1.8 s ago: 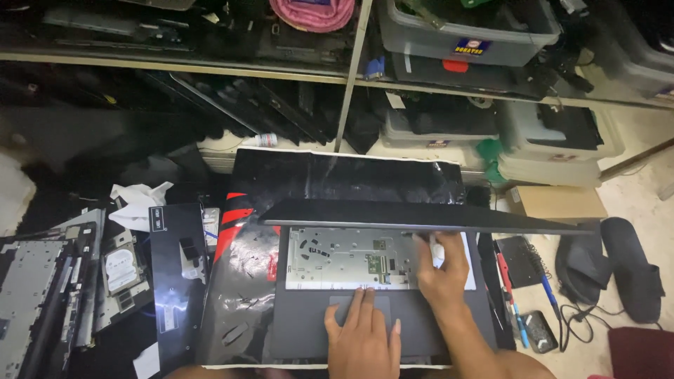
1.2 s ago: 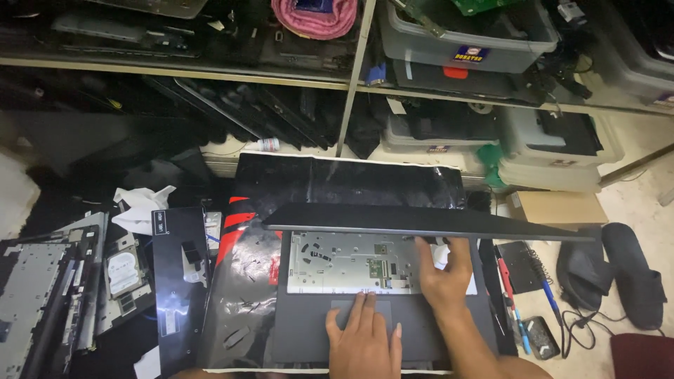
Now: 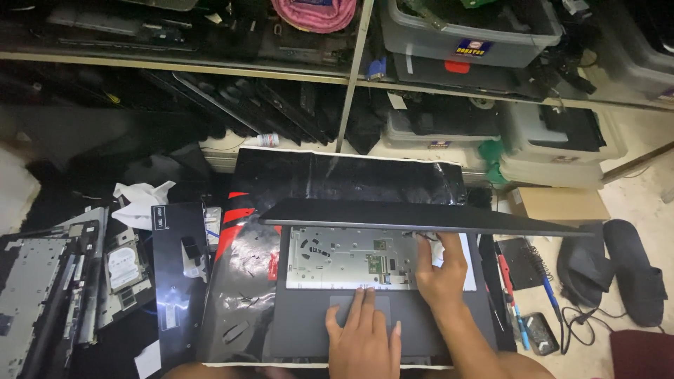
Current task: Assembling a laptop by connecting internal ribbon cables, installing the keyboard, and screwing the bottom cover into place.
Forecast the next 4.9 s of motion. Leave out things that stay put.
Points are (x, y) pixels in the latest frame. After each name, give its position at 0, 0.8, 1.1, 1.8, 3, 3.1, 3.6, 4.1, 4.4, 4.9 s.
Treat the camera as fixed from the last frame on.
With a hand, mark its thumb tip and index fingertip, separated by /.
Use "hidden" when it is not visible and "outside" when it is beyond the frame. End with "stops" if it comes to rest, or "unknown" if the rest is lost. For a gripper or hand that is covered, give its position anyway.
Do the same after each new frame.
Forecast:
black and white precision screwdriver: (436, 249) (481, 326) (480, 330) (476, 334) (421, 302) (421, 302) (413, 302) (395, 277) (383, 256) (383, 252)
left hand: (398, 332)/(385, 320) (407, 336)/(400, 313) (419, 344)/(416, 326) (402, 338)/(400, 341) (366, 304)/(362, 306) (366, 304)/(361, 306) (363, 305)/(357, 308) (361, 298)/(345, 285) (326, 282)/(325, 274) (316, 278)/(311, 268)
right hand: (422, 242)/(432, 224) (478, 335)/(527, 312) (480, 342)/(533, 318) (478, 342)/(541, 314) (422, 315)/(465, 287) (421, 316)/(465, 286) (412, 318)/(447, 287) (387, 285)/(408, 269) (377, 264)/(394, 244) (375, 262)/(389, 242)

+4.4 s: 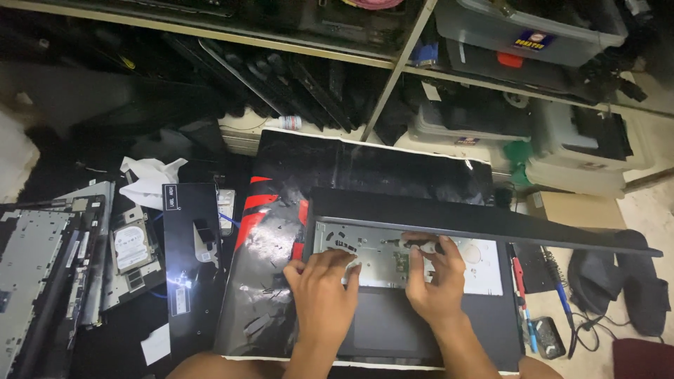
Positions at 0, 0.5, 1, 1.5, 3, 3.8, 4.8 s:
black and white precision screwdriver: (423, 246) (420, 242) (411, 240) (410, 236) (413, 237) stops
left hand: (357, 268)/(356, 260) (346, 264)/(342, 253) (315, 256)/(312, 237) stops
right hand: (412, 254)/(440, 235) (408, 251)/(430, 232) (401, 248)/(414, 231) (411, 249)/(426, 229) (410, 249)/(421, 231) (396, 248)/(419, 229) (405, 245)/(410, 221)

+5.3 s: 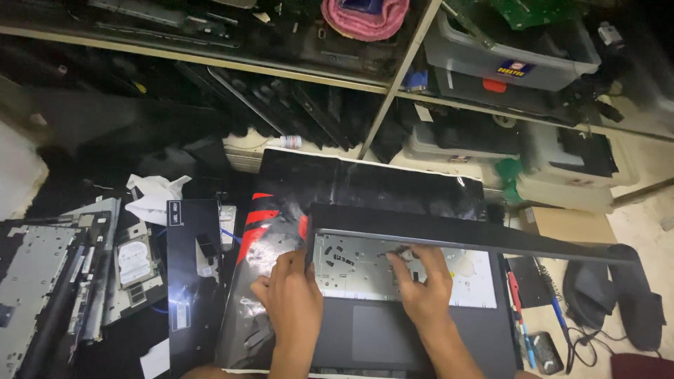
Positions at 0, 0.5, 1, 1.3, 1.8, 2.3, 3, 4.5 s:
black and white precision screwdriver: (412, 261) (407, 257) (402, 252) (418, 263) (435, 325) (443, 330) stops
black laptop keyboard with ribbon cable: (194, 281) (194, 281) (194, 281) (194, 281) (192, 277) (162, 272) (295, 359) (417, 319)
left hand: (309, 273)/(309, 252) (309, 274)/(309, 247) (310, 272)/(312, 256) (204, 284)/(188, 259) (180, 282)/(165, 293) (140, 268)/(132, 272) (272, 378)/(257, 378) (398, 261)/(384, 261)
right hand: (391, 259)/(405, 247) (391, 261)/(406, 245) (392, 259)/(404, 242) (411, 276)/(418, 255) (443, 347)/(430, 321) (441, 346)/(440, 320) outside (484, 346)/(473, 336)

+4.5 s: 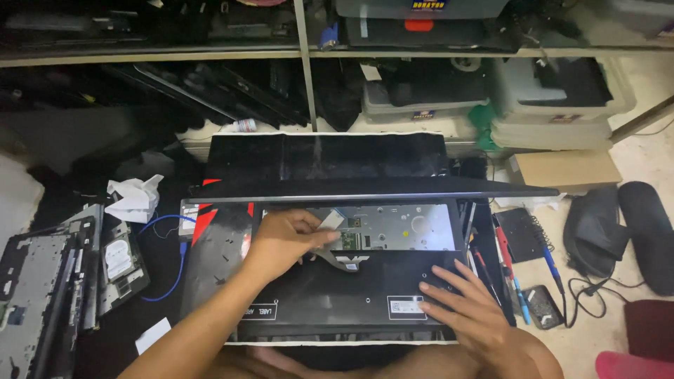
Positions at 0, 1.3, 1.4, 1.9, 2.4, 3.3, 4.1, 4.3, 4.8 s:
black laptop keyboard with ribbon cable: (353, 293) (346, 271) (347, 260) (355, 246) (345, 290) stops
left hand: (333, 237)/(323, 239) (325, 214)/(325, 224) (323, 210)/(324, 217) (331, 203)/(323, 212) (340, 231)/(331, 241) (339, 238)/(333, 254) (342, 236)/(333, 252) (343, 236)/(334, 252) (343, 236)/(336, 246)
right hand: (435, 314)/(420, 305) (435, 285)/(423, 270) (438, 260)/(430, 254) (432, 231)/(429, 224) (431, 324)/(425, 310) (374, 240)/(372, 238) stops

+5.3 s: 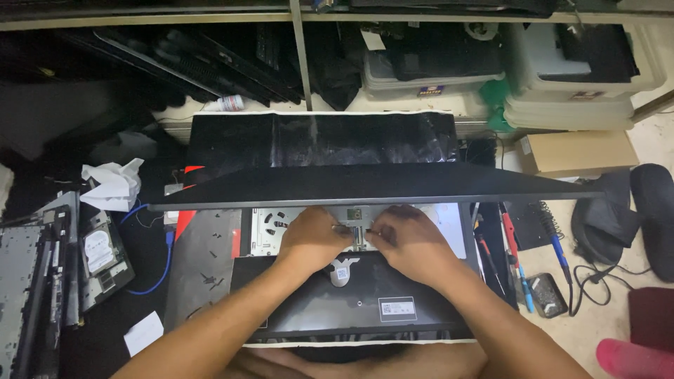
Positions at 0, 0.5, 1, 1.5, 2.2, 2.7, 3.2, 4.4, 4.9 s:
left hand: (342, 233)/(332, 241) (344, 234)/(337, 241) (340, 232)/(336, 239) (341, 239)/(336, 250) (344, 238)/(341, 247) (345, 235)/(342, 244) (347, 241)/(343, 240) (339, 233)/(339, 230) (345, 236)/(340, 237)
right hand: (372, 236)/(377, 235) (368, 236)/(375, 236) (367, 236)/(376, 236) (367, 235)/(375, 235) (367, 236)/(374, 235) (368, 236)/(374, 234) (362, 232)/(373, 234) (353, 238)/(365, 238) (364, 269)/(374, 271)

